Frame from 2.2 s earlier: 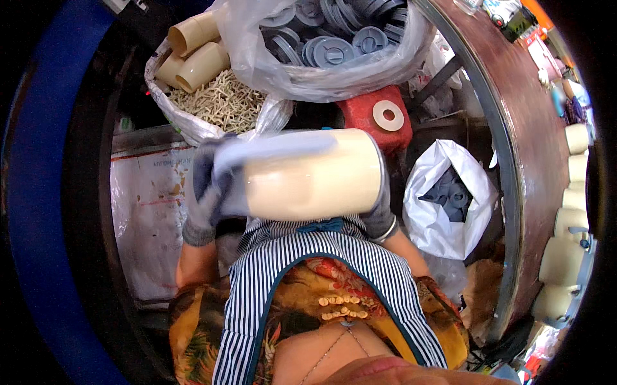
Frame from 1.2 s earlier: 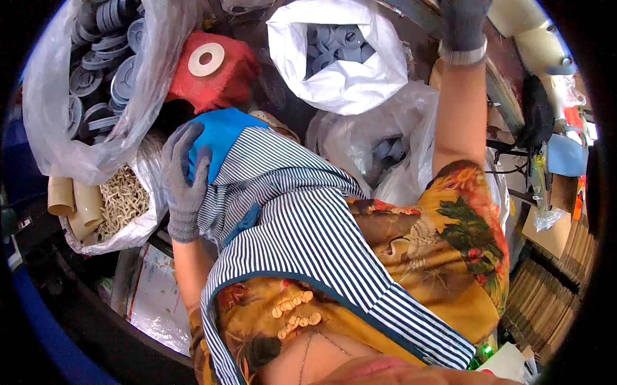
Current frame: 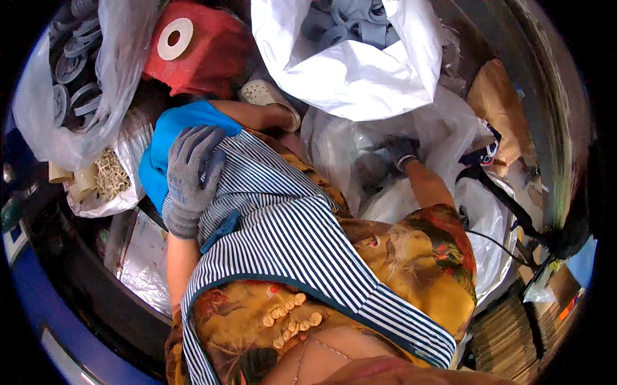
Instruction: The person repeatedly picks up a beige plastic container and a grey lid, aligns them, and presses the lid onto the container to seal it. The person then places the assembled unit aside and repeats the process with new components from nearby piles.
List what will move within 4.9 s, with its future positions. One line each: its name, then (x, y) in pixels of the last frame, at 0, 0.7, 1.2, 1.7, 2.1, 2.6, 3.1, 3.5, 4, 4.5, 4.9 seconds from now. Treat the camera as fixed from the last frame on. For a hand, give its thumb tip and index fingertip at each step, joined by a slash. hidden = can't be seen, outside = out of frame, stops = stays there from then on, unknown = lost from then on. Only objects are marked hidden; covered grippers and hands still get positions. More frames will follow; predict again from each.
clear plastic bag of spout lids: (386, 154) (386, 154) (386, 154) (386, 154) (386, 154) (385, 152) (394, 162) (400, 167) (396, 174) (391, 171) (398, 172)
left hand: (220, 158)/(218, 133) (218, 158)/(219, 134) (211, 156)/(213, 134) (206, 157)/(205, 138) (216, 163)/(216, 142) (199, 168)/(197, 149) (189, 158)/(187, 141) (180, 146)/(179, 124) (189, 144)/(187, 119) (180, 155)/(178, 136) (164, 178)/(159, 160)
right hand: (384, 150)/(382, 138) (349, 199)/(354, 188) (362, 189)/(368, 181) (385, 187)/(394, 182) (385, 177)/(395, 161) (414, 176)/(427, 162) (440, 162)/(448, 160) (493, 185)/(489, 171) (493, 149)/(495, 134) (442, 154)/(462, 136) (423, 171)/(435, 157)

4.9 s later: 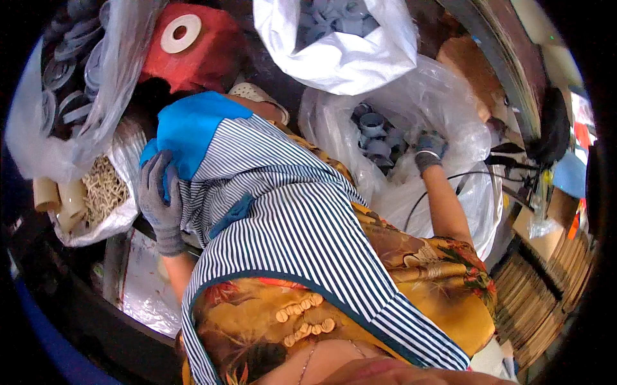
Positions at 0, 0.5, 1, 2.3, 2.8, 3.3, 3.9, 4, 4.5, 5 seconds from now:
beige plastic container body: (151, 265) (151, 265) (151, 265) (154, 215) (147, 158) (152, 151) (158, 156) (156, 159) (189, 180) (198, 172)
grey spout lid with handle: hidden (393, 116) (206, 73) (163, 27) (163, 27) (163, 27) (163, 27) (163, 27) (177, 13) (133, 129)
clear plastic bag of spout lids: (390, 140) (347, 180) stops
left hand: (171, 173)/(165, 154) (167, 207)/(154, 197) (145, 184)/(119, 141) (162, 268)/(139, 265) (156, 184)/(120, 178) (157, 165)/(132, 159) (99, 198)/(85, 191) (97, 198)/(87, 186) (150, 174)/(137, 154) (112, 170)/(143, 132)
right hand: (409, 146)/(416, 133) (398, 118)/(396, 109) (146, 154)/(112, 162) (176, 205)/(117, 155) (178, 186)/(154, 131) (190, 186)/(154, 145) (182, 198)/(138, 129) (177, 203)/(134, 129) (193, 8)/outside (138, 92)/(148, 99)

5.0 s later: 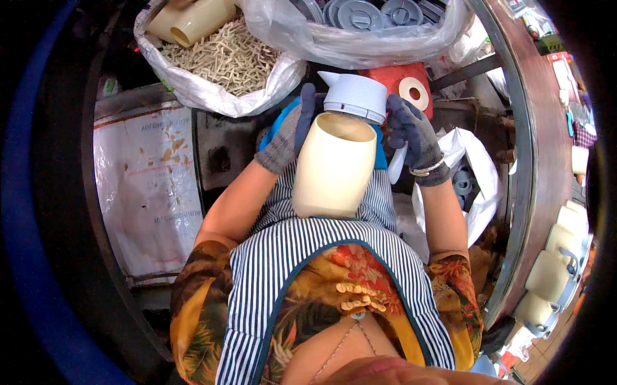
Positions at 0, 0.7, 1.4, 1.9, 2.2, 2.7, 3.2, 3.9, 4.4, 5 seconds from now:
beige plastic container body: (334, 167) (334, 166) (333, 171) (377, 113) (403, 91) (407, 85) (330, 66) (270, 106) (294, 132) (315, 156)
grey spout lid with handle: (355, 97) (355, 102) (346, 113) (381, 42) (424, 61) (433, 64) (257, 68) (208, 134) (230, 156) (236, 161)
grey round base cap: hidden hidden hidden hidden hidden hidden hidden (372, 143) (379, 147) (386, 162)
cream ring-shaped roll: (414, 93) (414, 93) (414, 93) (441, 131) (545, 121) (498, 88) (462, 92) (420, 100) stops
left hand: (308, 84)/(345, 103) (339, 115)/(352, 94) (345, 115)/(343, 105) (381, 67)/(368, 33) (421, 92)/(421, 39) (431, 69)/(434, 32) (272, 71)/(266, 46) (201, 119)/(200, 111) (237, 151)/(230, 125) (263, 159)/(252, 118)
right hand: (397, 101)/(384, 105) (388, 108)/(382, 109) (395, 112)/(392, 101) (449, 123)/(454, 116) (552, 140)/(555, 128) (501, 89)/(507, 80) (403, 83)/(412, 69) (363, 166)/(369, 142) (376, 149)/(381, 128) (379, 173)/(385, 146)

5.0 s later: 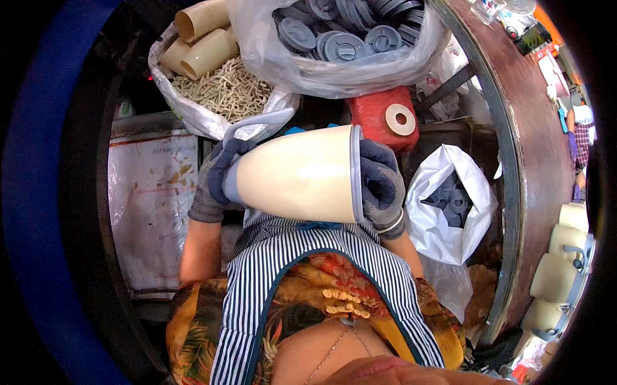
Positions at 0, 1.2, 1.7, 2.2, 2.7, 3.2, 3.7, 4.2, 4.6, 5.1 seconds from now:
beige plastic container body: hidden hidden hidden hidden (127, 151) (145, 201) (173, 176) (287, 156) (299, 156) (333, 149)
grey spout lid with handle: hidden hidden hidden (399, 276) (374, 134) (421, 105) (403, 105) (400, 100) stops
left hand: (254, 178)/(246, 142) (333, 174)/(350, 148) (312, 179)/(322, 157) (348, 205)/(365, 182) (372, 139)/(370, 133) (178, 179)/(148, 183) (151, 192)/(150, 185) (302, 172)/(299, 141) (331, 184)/(322, 170) (263, 98)/(266, 79)
right hand: (352, 185)/(354, 160) (561, 204)/(571, 200) (389, 263)/(397, 260) (399, 262)/(397, 256) (406, 178)/(420, 151) (431, 118)/(439, 114) (390, 136)/(409, 114) (307, 182)/(346, 135) (305, 189)/(337, 148) (303, 189)/(336, 124)

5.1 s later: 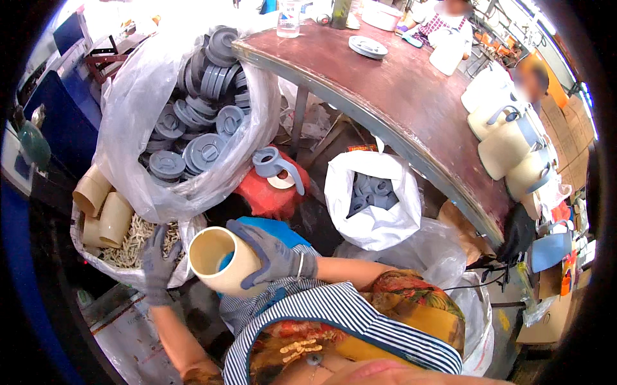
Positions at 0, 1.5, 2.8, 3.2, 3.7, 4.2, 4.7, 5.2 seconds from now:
beige plastic container body: (228, 262) (241, 290) (251, 283) (257, 280) (257, 178) (264, 185) (249, 179) (164, 260)
grey spout lid with handle: (268, 162) (231, 230) (242, 238) (223, 250) (218, 157) (267, 153) (258, 145) (160, 310)
cream ring-shaped roll: (281, 179) (281, 179) (281, 179) (281, 176) (312, 194) (312, 87) (322, 182) (273, 183)
left hand: (173, 243)/(166, 225) (213, 237)/(240, 227) (238, 241)/(241, 234) (215, 263)/(217, 250) (225, 180)/(204, 160) (280, 177)/(249, 145) (293, 140)/(275, 127) (144, 298)/(139, 293)
right hand: (246, 289)/(232, 227) (256, 209)/(254, 214) (262, 226)/(260, 218) (272, 193)/(272, 169) (308, 196)/(315, 179) (291, 137)/(279, 109) (323, 173)/(324, 164) (212, 157)/(204, 150)

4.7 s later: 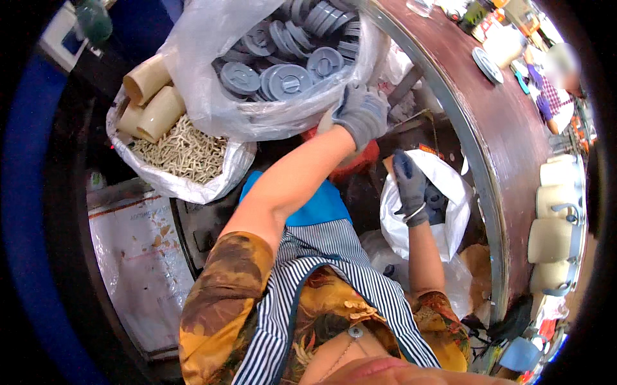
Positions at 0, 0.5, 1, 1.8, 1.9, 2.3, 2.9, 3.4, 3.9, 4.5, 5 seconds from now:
beige plastic container body: (333, 130) (203, 173) (202, 167) (283, 224) (285, 218) (294, 232) (530, 145) (536, 110) (536, 110) (536, 110) hidden
grey spout lid with handle: (355, 101) (170, 218) (180, 215) (203, 236) (212, 264) (272, 263) (565, 134) hidden hidden hidden hidden
grey round base cap: hidden (284, 82) (302, 73) (356, 187) (361, 185) hidden hidden hidden hidden hidden hidden
cream ring-shaped roll: (391, 168) (345, 143) stops
grey round base cap: (487, 65) (487, 65) (487, 65) (487, 65) (487, 65) (487, 65) (487, 65) (490, 68) (492, 72) (326, 77) hidden
left hand: (389, 115)/(377, 93) (160, 202)/(156, 194) (168, 200)/(171, 190) (203, 244)/(193, 210) (227, 270)/(212, 243) (264, 270)/(275, 247) (319, 207)/(325, 184) (284, 174)/(279, 156) (282, 178)/(276, 161) (285, 175)/(283, 163) (274, 173)/(272, 161)
right hand: (397, 161)/(401, 152) (296, 89)/(291, 79) (300, 82)/(301, 64) (337, 192)/(337, 167) (336, 191)/(330, 168) (331, 239)/(330, 211) (541, 154)/(552, 157) (484, 84)/(489, 75) (491, 64)/(495, 66) (359, 77)/(351, 69) (393, 260)/(392, 260)

